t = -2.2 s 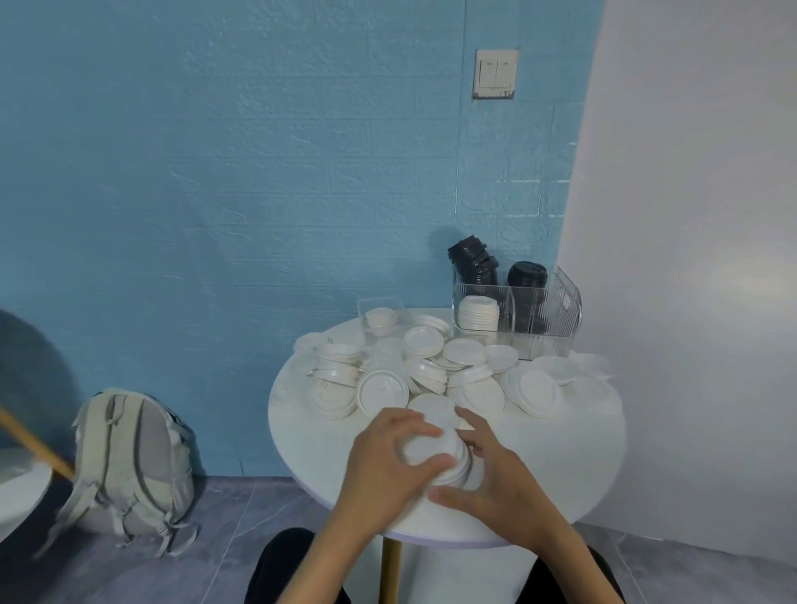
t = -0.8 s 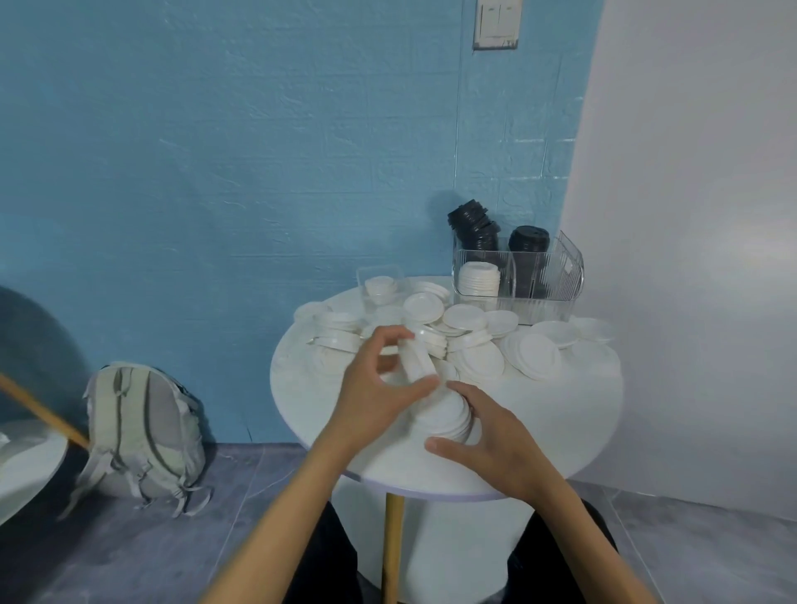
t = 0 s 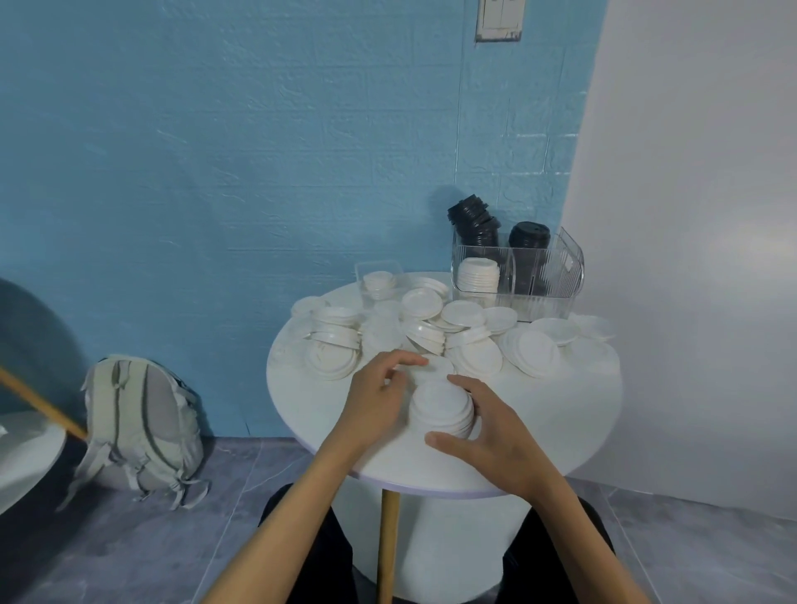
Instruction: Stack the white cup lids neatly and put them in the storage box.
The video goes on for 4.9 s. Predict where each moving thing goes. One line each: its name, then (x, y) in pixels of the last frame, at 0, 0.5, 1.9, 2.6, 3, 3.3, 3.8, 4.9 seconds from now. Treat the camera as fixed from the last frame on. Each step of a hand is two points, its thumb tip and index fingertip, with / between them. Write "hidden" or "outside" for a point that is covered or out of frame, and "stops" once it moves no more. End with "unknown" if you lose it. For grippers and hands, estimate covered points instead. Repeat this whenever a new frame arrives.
white cup lid: (432, 369) (413, 377) (442, 400) (442, 400) hidden hidden hidden hidden
white cup lid: hidden hidden hidden (400, 384) (420, 372) (444, 397) stops
left hand: (402, 374)/(427, 362) (418, 398)/(405, 383) (454, 426)/(452, 400) (411, 400)/(419, 373) (436, 381)/(442, 352) (462, 413)/(468, 385) (467, 421)/(478, 401) (368, 344)/(339, 322)

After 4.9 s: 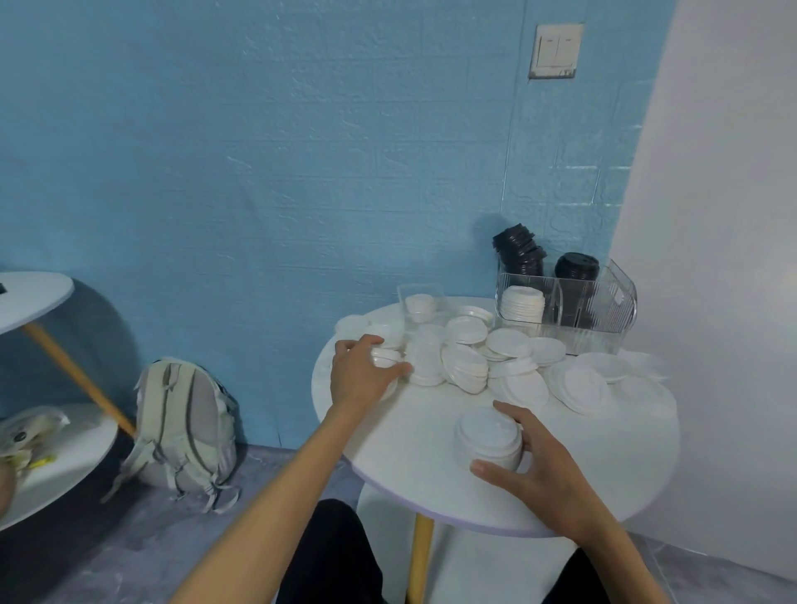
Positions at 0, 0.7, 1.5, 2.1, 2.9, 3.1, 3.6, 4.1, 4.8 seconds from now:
white cup lid: (384, 359) (389, 362) (492, 426) (496, 429) (491, 424) (491, 424) (491, 424) hidden hidden
white cup lid: (396, 382) (396, 382) (396, 382) (396, 382) (396, 382) (389, 382) (394, 384) (504, 398) (496, 420)
left hand: (412, 367)/(383, 342) (409, 369)/(393, 333) (510, 455)/(497, 422) (515, 458)/(499, 427) (430, 387)/(408, 341) (416, 403)/(379, 347) (410, 403)/(379, 351) (511, 431)/(500, 361) (507, 451)/(500, 403)
right hand: (474, 469)/(494, 406) (474, 471)/(493, 406) (477, 465)/(505, 392) (479, 467)/(497, 397) (476, 473)/(497, 400) (478, 474)/(498, 401) (475, 474)/(497, 401) (473, 471)/(498, 396) (475, 466)/(501, 385)

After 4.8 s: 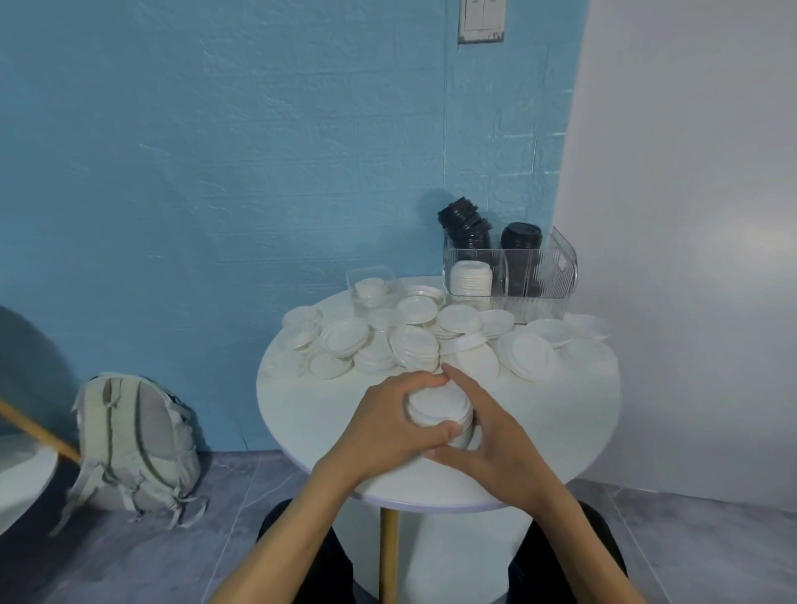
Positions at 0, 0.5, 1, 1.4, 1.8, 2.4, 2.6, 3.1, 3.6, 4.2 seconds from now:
white cup lid: (345, 336) (345, 336) (351, 332) (352, 334) (363, 311) (432, 386) stops
left hand: (455, 430)/(447, 381) (457, 428)/(445, 374) (376, 361)/(361, 303) (372, 364)/(365, 309) (385, 331)/(379, 286) (468, 416)/(424, 377) (464, 421)/(438, 371) (469, 425)/(442, 363) (404, 376)/(387, 335) (309, 379)/(295, 358)

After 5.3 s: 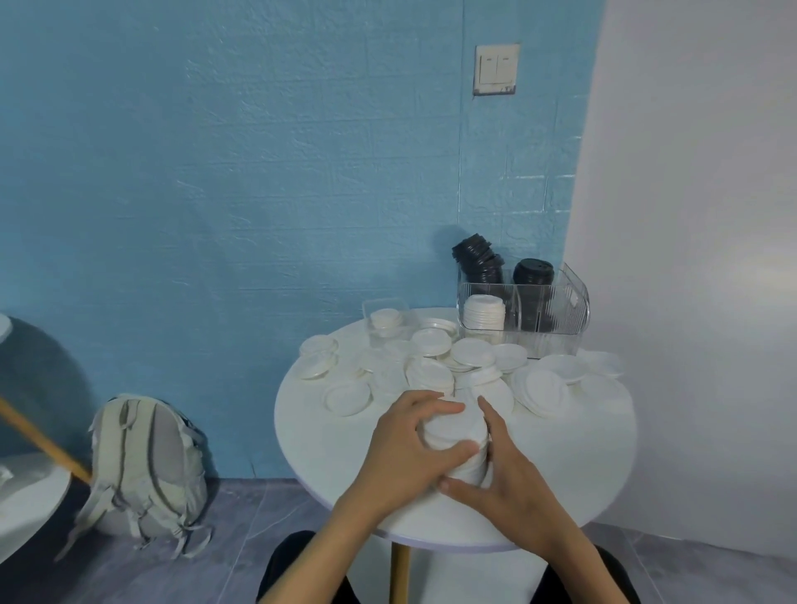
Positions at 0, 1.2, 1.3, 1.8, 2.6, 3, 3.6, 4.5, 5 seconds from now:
white cup lid: (347, 396) (352, 390) (352, 389) (435, 389) (454, 425) (452, 430) (451, 423) stops
white cup lid: (318, 346) (318, 346) (318, 346) (318, 346) (318, 346) (318, 346) (318, 346) (310, 326) (323, 342)
left hand: (477, 447)/(466, 408) (377, 403)/(338, 363) (376, 402)/(335, 361) (446, 409)/(440, 353) (471, 447)/(458, 406) (469, 447)/(464, 417) (367, 360)/(353, 341) (337, 329)/(313, 315) (342, 351)/(325, 336)
right hand: (439, 481)/(482, 392) (440, 486)/(465, 404) (440, 487)/(465, 403) (441, 485)/(463, 404) (438, 479)/(485, 388) (437, 483)/(461, 406) (440, 489)/(462, 406) (437, 499)/(458, 410) (438, 497)/(459, 401)

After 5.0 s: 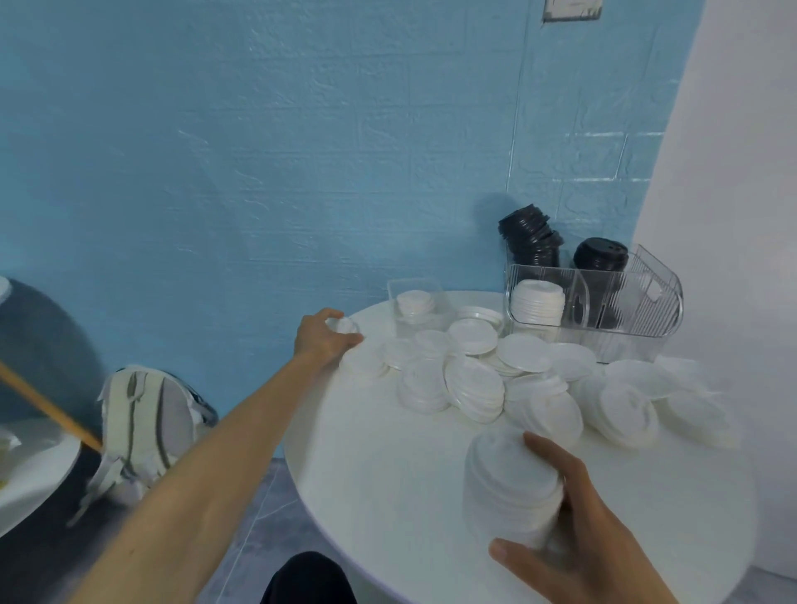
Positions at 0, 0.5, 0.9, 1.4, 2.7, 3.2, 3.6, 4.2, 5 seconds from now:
white cup lid: (341, 326) (336, 313) (489, 414) (523, 466) (521, 458) (521, 458) (521, 458) hidden hidden
white cup lid: (474, 385) (474, 385) (474, 385) (474, 385) (486, 388) (482, 393) (480, 357) (526, 451) (523, 452)
left hand: (363, 339)/(343, 320) (357, 323)/(340, 302) (524, 451)/(509, 380) (555, 511)/(550, 437) (504, 414)/(497, 368) (498, 415)/(494, 378) (502, 367)/(497, 330) (555, 485)/(563, 431) (539, 444)/(538, 386)
right hand: (498, 577)/(526, 433) (498, 569)/(528, 436) (493, 558)/(545, 428) (494, 546)/(558, 420) (495, 556)/(543, 432) (496, 556)/(542, 431) (496, 556)/(543, 427) (490, 540)/(571, 418) (495, 553)/(563, 421)

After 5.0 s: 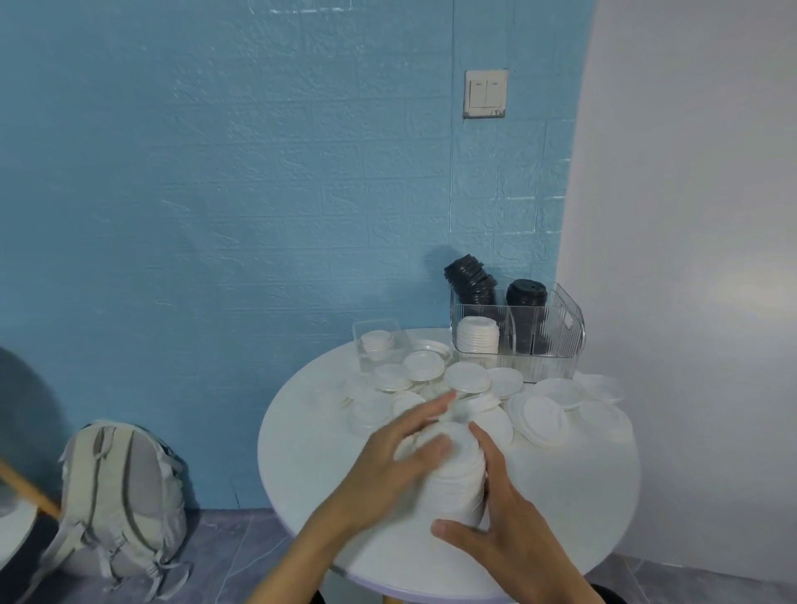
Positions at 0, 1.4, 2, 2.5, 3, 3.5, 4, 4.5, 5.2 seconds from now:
stack of white cup lids: (451, 477) (446, 474) (446, 474) (449, 476) (451, 478) (449, 477) (449, 474) (447, 474) (430, 467)
white cup lid: (410, 406) (415, 407) (413, 373) (441, 392) (434, 420) (448, 446) (448, 452) (443, 448) hidden
white cup lid: (474, 405) (474, 405) (474, 405) (474, 405) (474, 405) (474, 405) (474, 405) (488, 395) (445, 414)
left hand: (454, 436)/(457, 396) (432, 423)/(422, 372) (439, 379)/(409, 335) (444, 407)/(431, 350) (454, 446)/(417, 406) (470, 466)/(455, 444) (469, 463)/(447, 432) (470, 463)/(442, 429) (463, 455)/(404, 401)
right hand: (432, 529)/(477, 421) (431, 532)/(477, 423) (428, 530)/(475, 420) (431, 529)/(477, 420) (431, 528)/(477, 418) (431, 521)/(480, 422) (443, 531)/(471, 427) (462, 394)/(482, 371) (447, 435)/(449, 403)

